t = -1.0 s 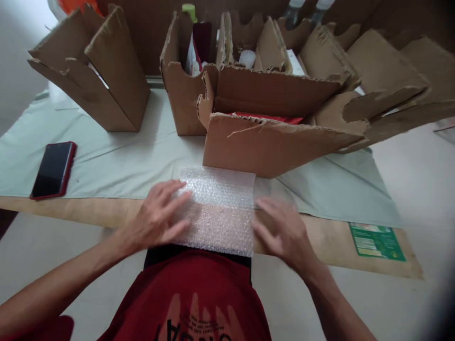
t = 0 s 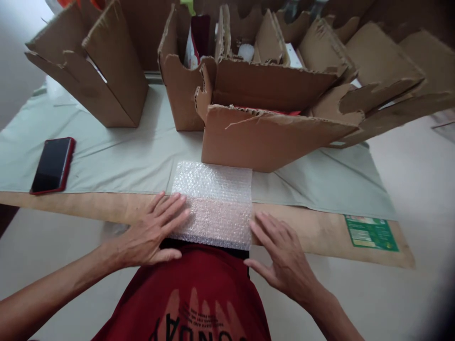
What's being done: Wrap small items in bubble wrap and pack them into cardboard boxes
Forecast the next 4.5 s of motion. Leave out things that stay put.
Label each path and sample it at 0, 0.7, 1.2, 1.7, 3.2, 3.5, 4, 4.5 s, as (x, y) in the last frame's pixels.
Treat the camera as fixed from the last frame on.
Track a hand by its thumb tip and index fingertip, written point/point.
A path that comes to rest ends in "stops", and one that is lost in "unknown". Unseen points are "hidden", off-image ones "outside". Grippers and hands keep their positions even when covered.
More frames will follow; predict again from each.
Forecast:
bubble wrap sheet: (212, 205) (212, 203) (212, 199) (212, 200) (185, 190) (186, 185) (185, 183) (189, 193)
left hand: (183, 245)/(192, 210) (181, 206)/(183, 210) (181, 193)/(180, 177) (180, 191)/(176, 188) (171, 222)/(181, 210) (170, 206)/(174, 205) (171, 197)/(174, 187) (170, 206)/(174, 196)
right hand: (243, 248)/(245, 218) (244, 207)/(244, 210) (237, 193)/(242, 180) (243, 198)/(244, 186) (210, 229)/(203, 200) (196, 204)/(192, 194) (199, 213)/(191, 203) (197, 203)/(190, 198)

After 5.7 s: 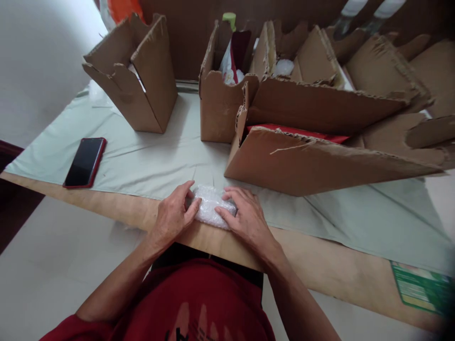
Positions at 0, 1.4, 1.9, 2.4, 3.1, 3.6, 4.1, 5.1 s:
bubble wrap sheet: (211, 206) (243, 237) (266, 188) (295, 125) (256, 134) (250, 141) (258, 134) (296, 171)
cardboard box with red snack bags: (316, 142) (316, 142) (320, 154) (312, 156) (310, 153) (308, 151) (318, 141) outside
left hand: (195, 198)/(194, 183) (226, 248)/(250, 236) (254, 157)/(271, 156) (245, 170)/(265, 165) (239, 175)/(260, 165) (240, 172)/(261, 163) (233, 177)/(213, 133) (303, 234)/(287, 162)
right hand: (219, 205)/(220, 201) (260, 245)/(246, 232) unknown

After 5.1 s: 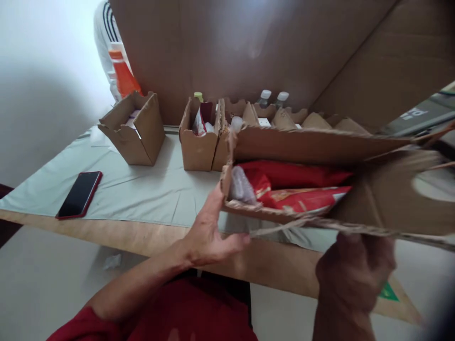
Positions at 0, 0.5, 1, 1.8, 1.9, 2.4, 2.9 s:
bubble wrap sheet: (242, 187) (198, 191) (125, 204) (149, 190) (150, 185) hidden hidden
cardboard box with red snack bags: (306, 194) (240, 189) (140, 181) (143, 164) (145, 160) (162, 132) (162, 131)
left hand: (241, 223)/(229, 181) (206, 225)/(189, 200) (158, 240)/(123, 222) (168, 225)/(141, 204) (167, 218)/(144, 195) (182, 180)/(172, 158) (123, 131)/(121, 129)
right hand: (325, 211)/(328, 196) (275, 213)/(272, 197) (177, 162)/(183, 146) (174, 163)/(174, 156) (177, 165)/(175, 161) (188, 160)/(181, 170) (188, 160)/(180, 169)

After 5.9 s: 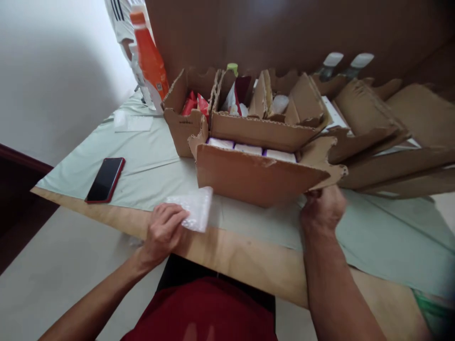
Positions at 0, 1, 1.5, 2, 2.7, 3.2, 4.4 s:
bubble wrap sheet: (191, 209) (248, 231) (248, 233) (242, 230) (243, 232) (241, 232) (242, 242)
left hand: (180, 217)/(189, 213) (219, 238)/(225, 242) (231, 235)/(238, 233) (211, 220)/(216, 207) (196, 235)/(211, 232) (216, 244)/(217, 246) (200, 218)/(201, 222)
right hand: (329, 182)/(310, 177) (285, 236)/(285, 243) (247, 238)/(239, 223) (280, 223)/(276, 210) (288, 262)/(282, 254) (250, 247)/(245, 241) (280, 251)/(280, 235)

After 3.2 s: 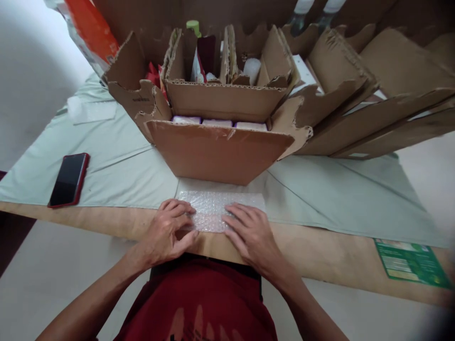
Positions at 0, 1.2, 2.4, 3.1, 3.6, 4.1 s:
bubble wrap sheet: (219, 211) (220, 221) (202, 211) (201, 209) (219, 236) (261, 89)
left hand: (194, 226)/(196, 228) (176, 203)/(178, 207) (184, 227)/(189, 207) (184, 227)/(191, 218) (200, 236)/(205, 239) (132, 88)/(130, 77)
right hand: (229, 225)/(224, 219) (257, 224)/(257, 209) (222, 248)/(212, 232) (218, 236)/(208, 230) (241, 235)/(227, 238) unknown

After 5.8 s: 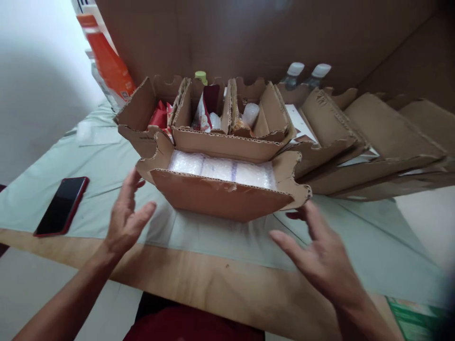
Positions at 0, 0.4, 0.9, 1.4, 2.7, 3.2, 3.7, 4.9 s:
cardboard box with white and purple packs: (222, 182) (232, 190) hidden (313, 211) hidden (111, 120) (100, 127) (100, 127)
bubble wrap sheet: (222, 170) (227, 179) (382, 243) (284, 199) hidden (111, 110) (103, 128) hidden
left hand: (152, 198)/(142, 166) (184, 224)/(177, 184) outside/(193, 197) (224, 306)/(163, 185) unknown
right hand: (276, 225)/(286, 195) (265, 225)/(268, 209) unknown

